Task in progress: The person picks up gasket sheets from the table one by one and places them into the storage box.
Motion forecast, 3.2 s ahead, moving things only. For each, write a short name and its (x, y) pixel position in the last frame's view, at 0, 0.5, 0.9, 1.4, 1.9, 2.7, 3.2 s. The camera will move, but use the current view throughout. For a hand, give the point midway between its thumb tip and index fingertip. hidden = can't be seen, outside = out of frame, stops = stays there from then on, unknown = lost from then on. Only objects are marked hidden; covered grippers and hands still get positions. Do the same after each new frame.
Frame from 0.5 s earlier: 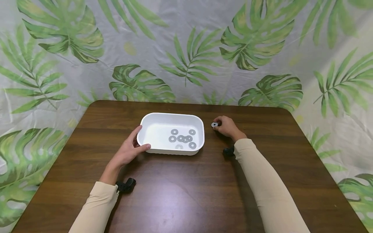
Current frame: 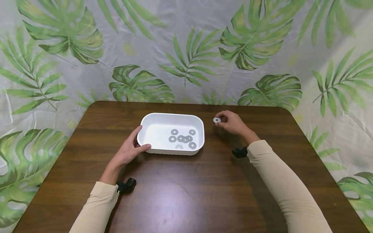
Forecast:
small silver ring gasket: (217, 120) (211, 122) (202, 121) (192, 121) (184, 123) (185, 135) (185, 135)
right hand: (218, 121) (212, 123) (203, 122) (193, 123) (185, 125) (184, 125) (192, 127)

